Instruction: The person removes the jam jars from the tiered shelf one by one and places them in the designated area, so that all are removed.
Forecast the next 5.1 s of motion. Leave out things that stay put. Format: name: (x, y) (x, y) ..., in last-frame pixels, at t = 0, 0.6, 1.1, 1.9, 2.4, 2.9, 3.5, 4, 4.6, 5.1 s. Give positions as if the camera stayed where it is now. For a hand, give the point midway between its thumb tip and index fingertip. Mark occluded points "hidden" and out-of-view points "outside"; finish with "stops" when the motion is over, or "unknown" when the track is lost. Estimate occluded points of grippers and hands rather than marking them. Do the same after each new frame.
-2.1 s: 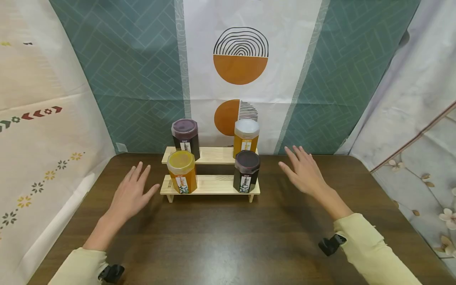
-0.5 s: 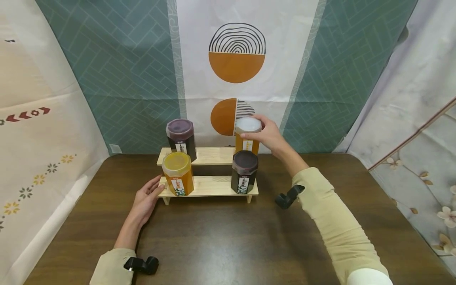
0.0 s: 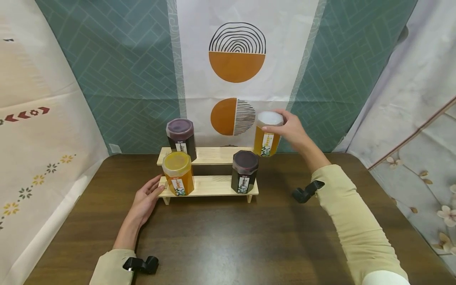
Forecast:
orange jam jar with white lid: (268, 135) (278, 150) (270, 161) (265, 158) stops
dark jam jar with purple lid: (182, 139) (182, 139) (182, 139) (182, 139) (182, 139) (182, 139) (186, 139) (208, 132) (248, 124) (283, 132)
right hand: (265, 119) (276, 139) (270, 152) (264, 128) (217, 113) (180, 126) (179, 128) (203, 117) (244, 108) (281, 117)

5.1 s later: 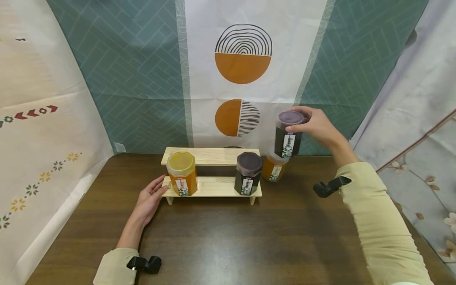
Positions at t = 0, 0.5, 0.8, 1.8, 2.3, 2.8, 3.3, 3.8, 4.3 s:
dark jam jar with purple lid: (289, 135) (308, 149) (303, 160) stops
dark jam jar with black lid: (248, 173) (248, 173) (248, 173) (248, 173) (248, 173) (249, 173) (257, 174) (280, 175) (280, 186)
right hand: (286, 120) (305, 137) (303, 151) (285, 148) (247, 159) (243, 162) (252, 162) (274, 163) (276, 176)

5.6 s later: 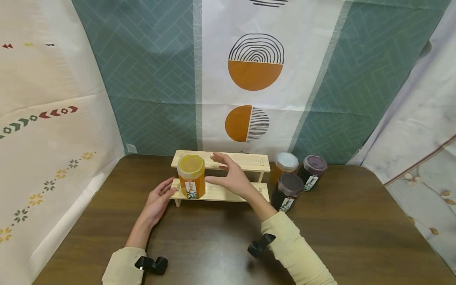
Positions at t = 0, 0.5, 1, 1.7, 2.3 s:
orange jam jar with yellow lid: (192, 177) (192, 177) (196, 181) (233, 192) (274, 205)
right hand: (208, 165) (185, 165) (188, 170) (226, 181) (271, 193)

